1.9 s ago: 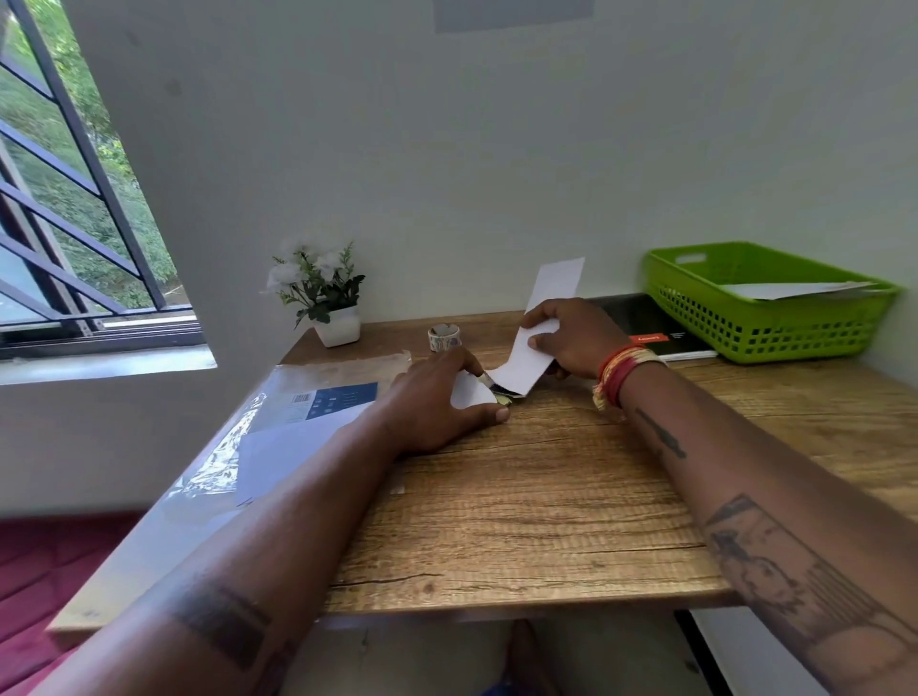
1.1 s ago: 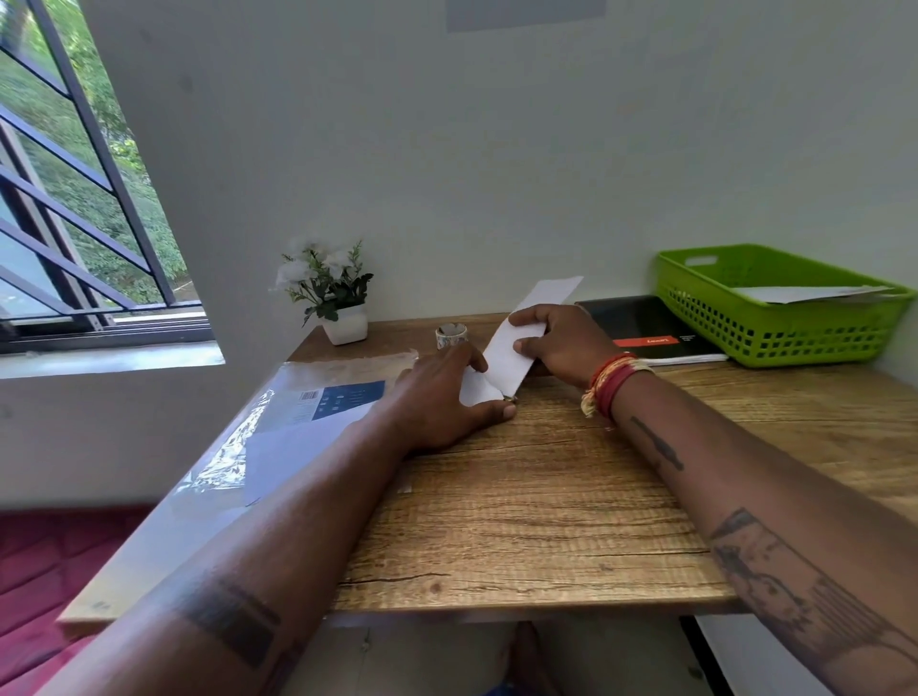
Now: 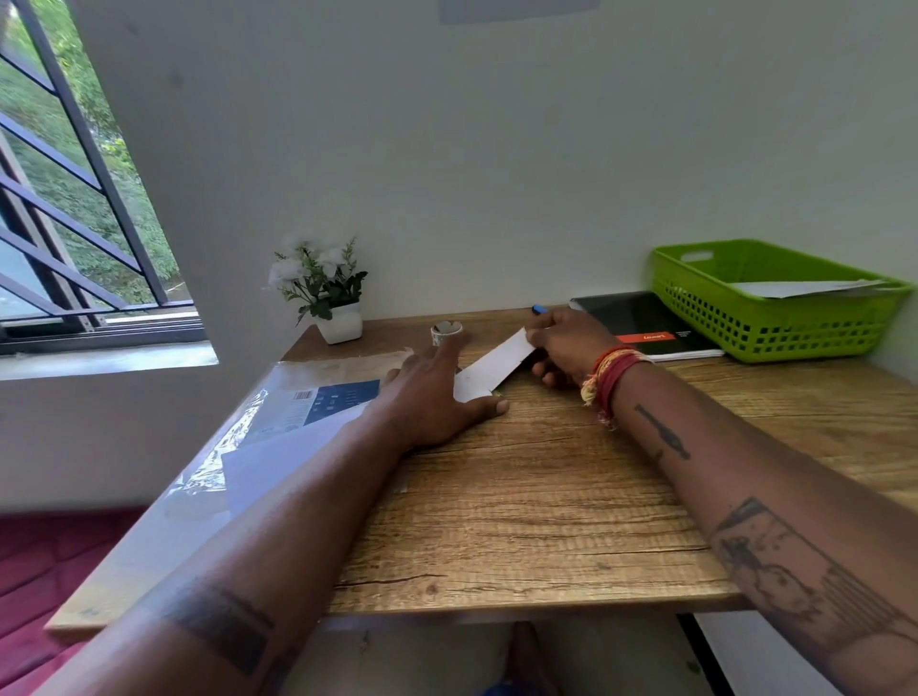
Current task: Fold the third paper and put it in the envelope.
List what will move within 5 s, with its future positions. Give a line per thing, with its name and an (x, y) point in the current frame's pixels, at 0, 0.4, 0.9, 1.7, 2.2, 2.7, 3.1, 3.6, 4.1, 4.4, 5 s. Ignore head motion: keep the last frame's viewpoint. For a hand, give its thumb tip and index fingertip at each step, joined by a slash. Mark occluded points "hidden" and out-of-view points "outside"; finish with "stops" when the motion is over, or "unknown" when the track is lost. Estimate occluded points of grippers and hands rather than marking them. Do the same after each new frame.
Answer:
folded white paper: (496, 363) (504, 356) (511, 350) (514, 363) (511, 367) (503, 375) (499, 376) hidden hidden hidden hidden
white envelope: (356, 420) (355, 419) (360, 414) (364, 410) (370, 402) (373, 396) (378, 397) (383, 399) (387, 408) stops
left hand: (509, 401)/(469, 334) (507, 401)/(468, 335) (506, 402)/(464, 337) (512, 406)/(469, 343) (516, 408)/(479, 334) (520, 403)/(485, 329) (527, 409)/(493, 329) (527, 410)/(497, 333) (496, 382)/(500, 377) (502, 388)/(501, 369) (507, 392)/(499, 365)
right hand: (530, 333)/(527, 330) (521, 363)/(538, 322) (532, 345)/(544, 336) (532, 370)/(541, 341) (511, 375)/(519, 374) (501, 374)/(514, 384) (501, 378)/(507, 385) (509, 378)/(502, 378) (520, 363)/(531, 374) (510, 357)/(513, 367) (507, 365)/(521, 373)

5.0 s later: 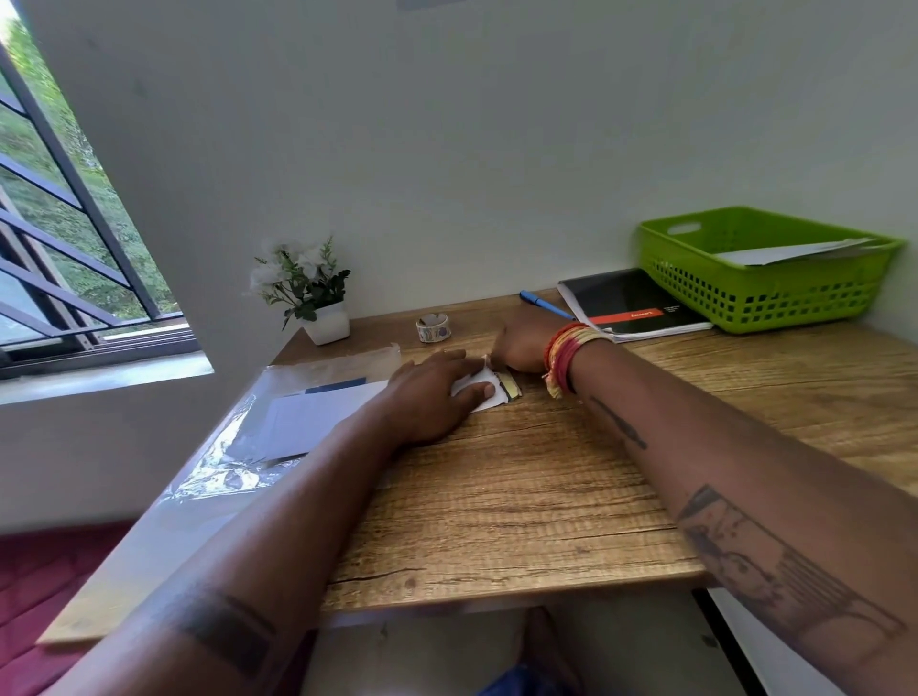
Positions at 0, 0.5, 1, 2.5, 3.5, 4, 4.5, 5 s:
white envelope: (377, 408) (377, 408) (374, 411) (375, 412) (381, 355) (464, 298) (535, 392) (525, 395)
left hand: (490, 381)/(483, 354) (483, 376)/(483, 356) (474, 378)/(488, 358) (493, 358)/(479, 356) (484, 305)/(479, 316) (440, 248)/(453, 267) (441, 374)/(426, 384) (437, 378)/(429, 366)
right hand: (491, 353)/(506, 360) (498, 355)/(501, 366) (483, 374)/(514, 370) (485, 381)/(524, 386) (494, 311)/(501, 323) (468, 341)/(482, 247) (508, 421)/(482, 361) (482, 408)/(488, 375)

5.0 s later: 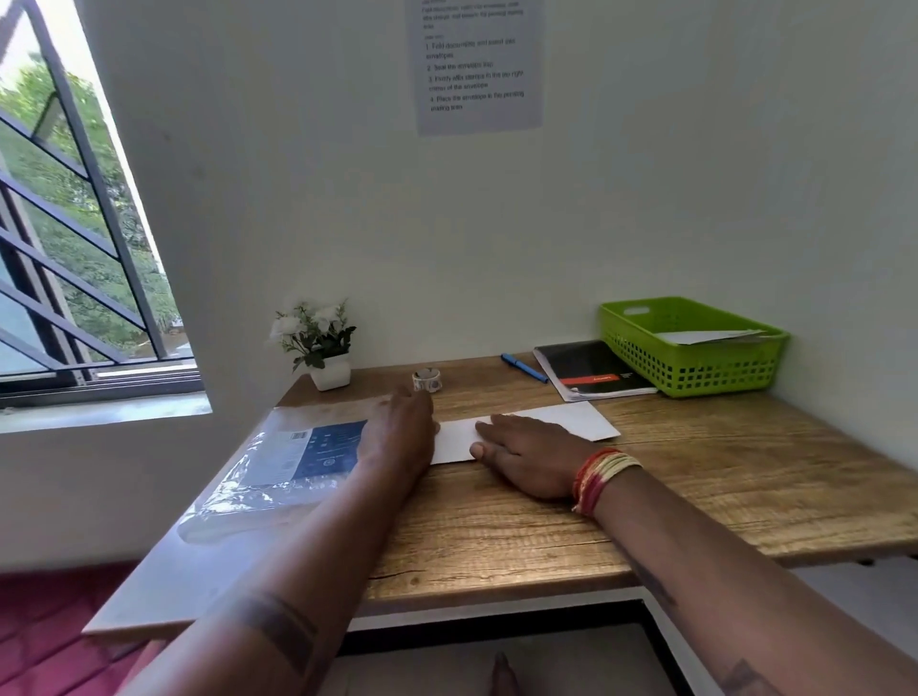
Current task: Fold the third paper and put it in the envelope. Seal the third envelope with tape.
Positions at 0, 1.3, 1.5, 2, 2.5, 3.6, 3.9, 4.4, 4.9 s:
small roll of stamp stickers: (426, 380) (426, 380) (426, 380) (426, 380) (431, 375) (479, 359) stops
left hand: (432, 422)/(426, 411) (480, 436)/(475, 411) (481, 437)/(474, 411) (475, 427)/(472, 420) (422, 385)/(431, 386) (478, 376)/(479, 359) (480, 378)/(482, 352) (480, 365)/(476, 350) (480, 373)/(476, 360)
right hand: (473, 445)/(476, 420) (534, 428)/(558, 402) (531, 429)/(556, 408) (475, 409)/(469, 415) (471, 402)/(461, 408) (491, 357)/(485, 342) (496, 354)/(486, 343) stops

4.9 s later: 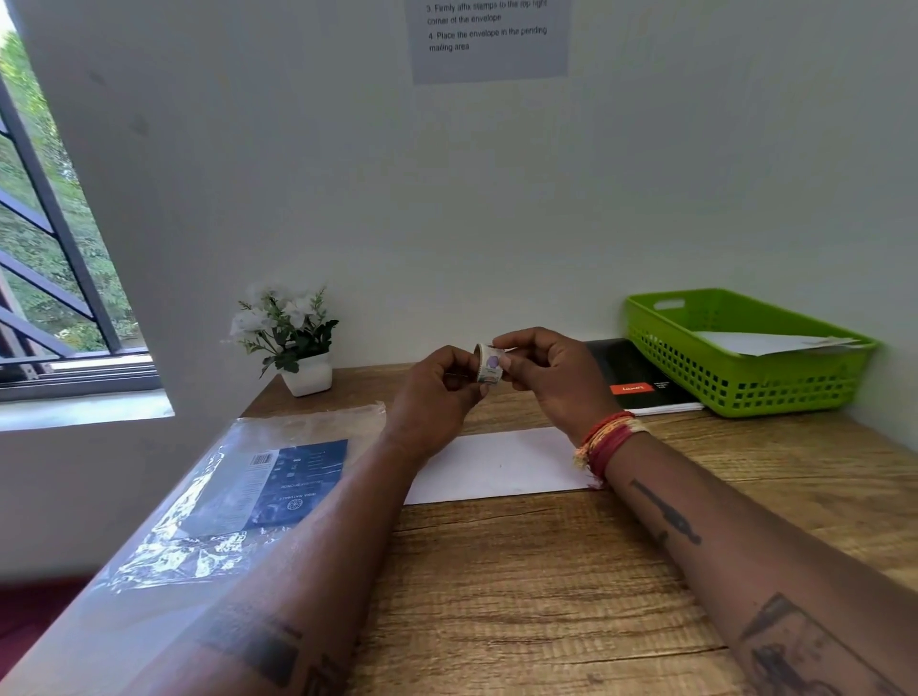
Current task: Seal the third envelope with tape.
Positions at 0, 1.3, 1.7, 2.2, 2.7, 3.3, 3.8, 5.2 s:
small roll of stamp stickers: (489, 364) (487, 374) (463, 399) stops
small stamp sticker: hidden (515, 345) (501, 371) (607, 411) (606, 428) stops
left hand: (488, 387)/(483, 370) (488, 380)/(484, 375) (454, 394)/(465, 383) (582, 437)/(578, 427) (592, 436)/(577, 435) (594, 437)/(608, 419) (588, 430)/(609, 426) (565, 421)/(550, 407)
right hand: (502, 356)/(499, 344) (519, 338)/(514, 328) (510, 365)/(508, 354) (607, 411)/(606, 398) (610, 433)/(605, 416) (612, 430)/(603, 415) (612, 420)/(617, 417) (631, 408)/(626, 407)

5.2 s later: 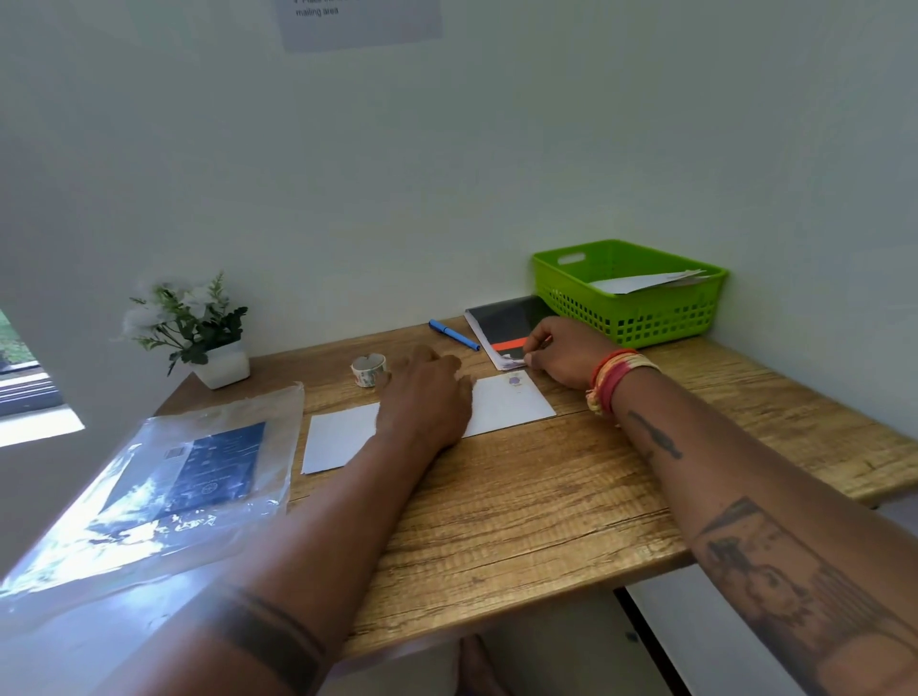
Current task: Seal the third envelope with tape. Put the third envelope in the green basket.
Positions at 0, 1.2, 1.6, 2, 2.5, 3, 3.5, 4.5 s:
white envelope: (426, 419) (407, 390) (449, 335) (453, 342) (435, 333) (450, 321) (616, 260) (647, 271)
small stamp sticker: (514, 380) (505, 333) (541, 308) (544, 307) (528, 301) (541, 284) (716, 246) hidden
left hand: (469, 374)/(458, 364) (433, 331)/(432, 310) (337, 330)/(291, 311) (344, 342)/(329, 340) (322, 331)/(327, 338) (344, 346)/(349, 355) (447, 275)/(468, 296) (537, 306)/(554, 324)
right hand: (529, 355)/(525, 354) (492, 357)/(490, 327) (523, 327)/(522, 308) (530, 327)/(526, 309) (522, 349)/(512, 327) (538, 319)/(535, 326) (679, 279)/(676, 281) (645, 259)/(630, 303)

